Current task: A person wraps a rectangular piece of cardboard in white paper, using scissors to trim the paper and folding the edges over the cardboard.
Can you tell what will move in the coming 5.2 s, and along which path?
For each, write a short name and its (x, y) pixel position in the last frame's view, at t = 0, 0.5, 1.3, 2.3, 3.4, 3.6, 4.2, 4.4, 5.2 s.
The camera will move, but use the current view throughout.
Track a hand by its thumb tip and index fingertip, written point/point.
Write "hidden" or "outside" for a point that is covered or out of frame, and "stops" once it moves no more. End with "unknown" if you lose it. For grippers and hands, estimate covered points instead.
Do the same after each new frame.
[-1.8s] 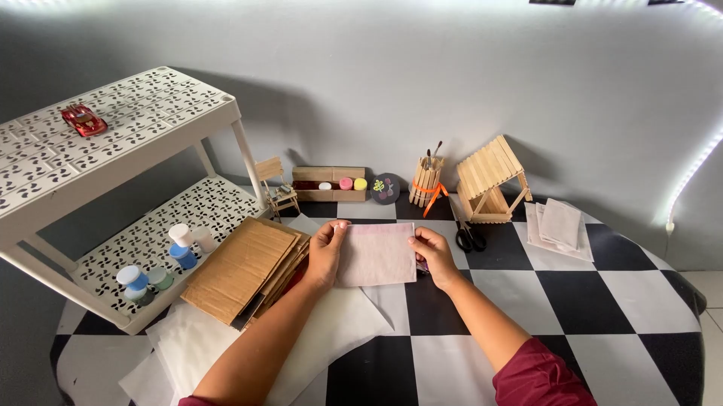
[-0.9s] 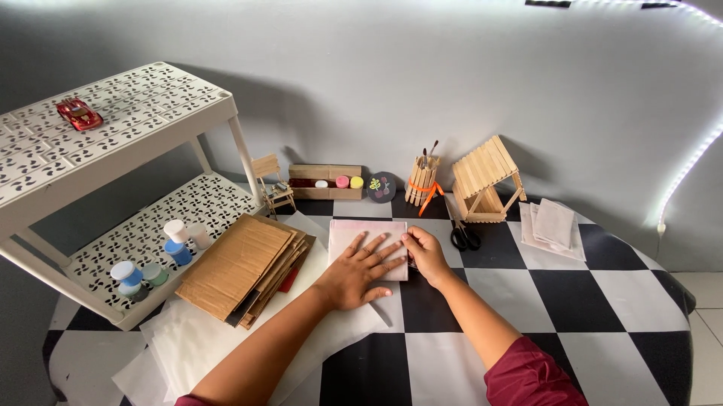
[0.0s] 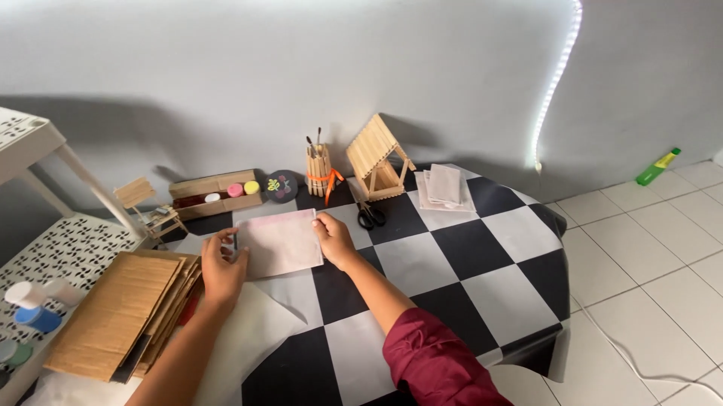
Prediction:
paper-wrapped pinkish-white rectangle: (280, 244) (278, 240) (309, 220) (456, 166) (444, 167) (429, 178) stops
thin white paper sheet: (220, 344) (220, 344) (220, 344) (220, 344) (220, 344) (220, 344) (220, 344) (182, 338) (210, 334)
left hand: (245, 251)/(236, 231) (250, 253)/(255, 244) (280, 225)/(269, 195) (442, 211)/(443, 184) (431, 213)/(435, 182) (421, 211)/(432, 184) (234, 241)/(243, 227) (186, 270)/(193, 260) (202, 285)/(204, 272)
right hand: (315, 221)/(313, 223) (309, 220)/(309, 224) (343, 220)/(342, 209) (471, 185)/(476, 182) (458, 179)/(466, 172) (448, 174)/(453, 164) (282, 239)/(274, 239) (246, 291)/(256, 277) (261, 295)/(265, 277)

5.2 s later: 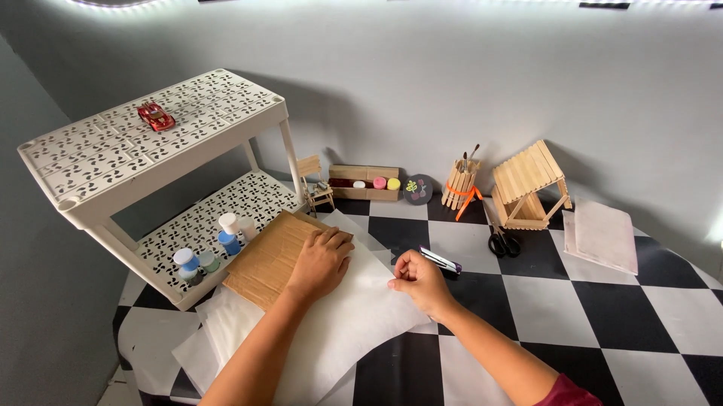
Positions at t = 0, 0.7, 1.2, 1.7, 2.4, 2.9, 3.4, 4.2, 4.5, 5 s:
purple stapler: (441, 263) hidden hidden hidden hidden (491, 232) (504, 235) (504, 235) (504, 235) (498, 233)
thin white paper sheet: (345, 304) (406, 295) (412, 282) (401, 300) (411, 302) stops
left hand: (346, 259)/(349, 249) (345, 261)/(349, 250) (379, 294)/(382, 278) (372, 284)/(374, 276) (374, 281)/(372, 279) (373, 280)/(371, 277) (424, 273)/(424, 272) (423, 259)/(429, 260) (415, 264)/(423, 258) (415, 265)/(423, 262)
right hand: (389, 286)/(397, 271) (464, 247)/(445, 235) (485, 235)/(470, 229) (468, 242)/(459, 232) (455, 255)/(452, 242) (489, 238)/(499, 229) (456, 243)/(448, 243) (425, 257)/(425, 262) (455, 240)/(462, 251) (485, 230)/(496, 225)

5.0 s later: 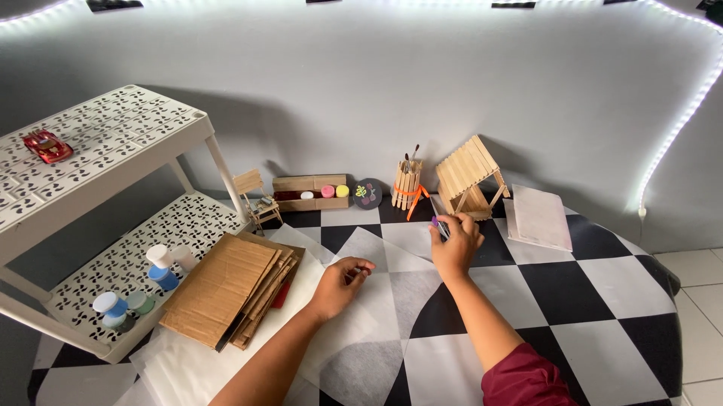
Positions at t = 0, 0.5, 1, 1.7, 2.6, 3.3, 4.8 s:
brown cardboard rectangle: (220, 289) (220, 289) (231, 278) (324, 287) (365, 302) stops
left hand: (365, 273)/(373, 269) (324, 248)/(330, 237) (268, 265)/(243, 241) (315, 251)/(326, 231) (344, 270)/(329, 260) (339, 268)/(334, 263) (345, 258)/(345, 261)
right hand: (431, 228)/(440, 221) (386, 252)/(385, 251) (337, 316)/(325, 306) (381, 252)/(372, 242) (384, 273)/(382, 261) (388, 276)/(387, 264) (384, 276)/(388, 263)

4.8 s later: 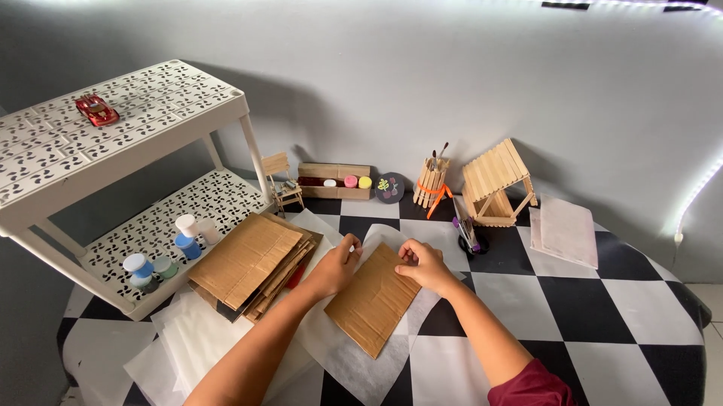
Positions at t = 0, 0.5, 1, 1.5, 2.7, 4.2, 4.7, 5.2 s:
purple stapler: (467, 235) (460, 231) (446, 230) (440, 236) stops
thin white paper sheet: (375, 307) (369, 294) (368, 282) (361, 264) (350, 237) (356, 227) (368, 234) (364, 234)
brown cardboard rectangle: (375, 299) (369, 286) (368, 277) (361, 260) (347, 235) (361, 216) (369, 220) (367, 219)
black-handled scissors: (469, 239) (469, 239) (469, 239) (468, 229) (395, 250) (395, 242) (412, 237) (413, 235)
left hand: (358, 248)/(358, 251) (360, 267)/(354, 251) (361, 262)/(359, 248) (354, 250)/(349, 235) (330, 226)/(337, 221) (346, 250)/(339, 219) (353, 256)/(347, 226) (351, 254)/(346, 227)
right hand: (395, 271)/(401, 258) (450, 235)/(456, 225) (445, 240)/(454, 235) (468, 242)/(476, 234) (453, 259)/(410, 247) (402, 259)/(408, 237) (413, 256)/(418, 238) (415, 253)/(421, 234)

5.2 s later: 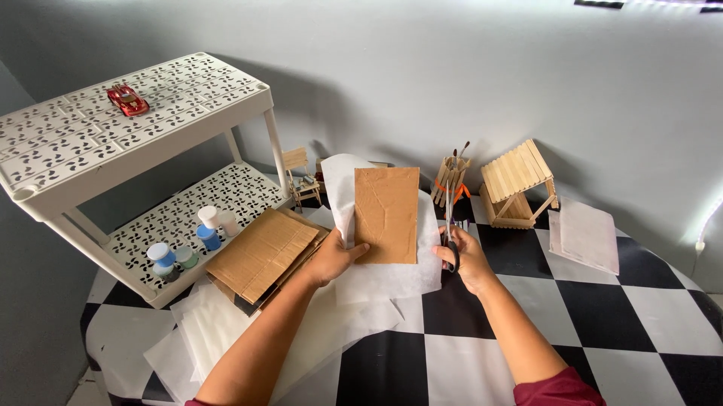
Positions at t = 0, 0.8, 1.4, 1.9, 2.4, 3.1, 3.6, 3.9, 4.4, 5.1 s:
thin white paper sheet: (382, 230) (384, 244) (384, 243) (383, 233) (342, 200) (349, 210) (349, 209) (346, 207) (340, 218) (402, 296)
brown cardboard rectangle: (386, 215) (386, 215) (364, 205) (362, 215) (304, 201) (315, 211) (316, 209) (312, 208) (320, 192) (409, 271)
black-handled scissors: (448, 231) (476, 254) (415, 286) (422, 276) (374, 301) (377, 298) (379, 296) (378, 297) (427, 260) (466, 236)
left hand: (370, 250)/(364, 223) (367, 248)/(365, 221) (379, 243)/(369, 227) (384, 246)/(378, 237) (342, 223)/(340, 219) (349, 230)/(349, 235) (350, 229)/(345, 229) (349, 227)/(348, 230) (347, 220)/(340, 211) (375, 289)/(376, 248)
right hand: (432, 251)/(438, 233) (479, 268)/(458, 258) (396, 271)/(399, 247) (406, 263)/(409, 248) (363, 308)/(360, 316) (361, 304)/(364, 311) (362, 306)/(367, 312) (361, 308)/(369, 314) (411, 261)/(409, 257) (473, 222)/(451, 222)

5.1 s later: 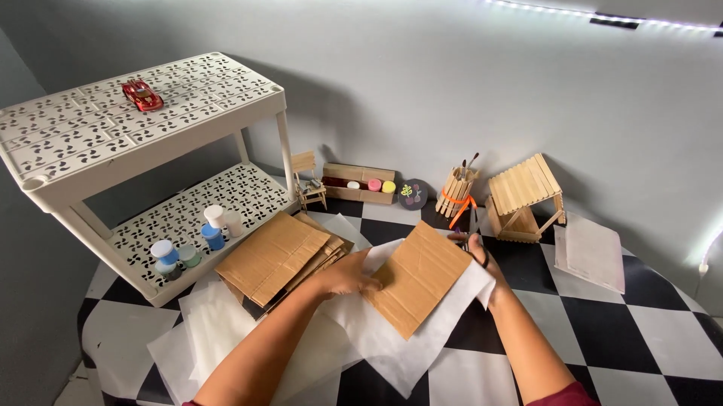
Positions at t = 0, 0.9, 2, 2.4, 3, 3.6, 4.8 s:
thin white paper sheet: (407, 302) (396, 281) (401, 271) (400, 272) (400, 271) (405, 262) (407, 262)
brown cardboard rectangle: (416, 277) (401, 271) (404, 263) (404, 265) (405, 265) (407, 254) (408, 253)
black-handled scissors: (472, 246) (460, 271) (448, 333) (466, 354) (473, 339) (486, 321) (472, 330)
left hand: (381, 294)/(384, 253) (363, 251)/(374, 244) (371, 290)/(385, 274) (385, 305)/(385, 272) (385, 304)/(383, 274) (398, 294)/(385, 270) (386, 285)/(394, 268)
right hand: (481, 232)/(457, 231) (459, 293)/(452, 266) (469, 337)/(453, 353) (476, 368)/(477, 371) (478, 348)/(478, 358) (494, 328)/(476, 329) (478, 337)/(479, 346)

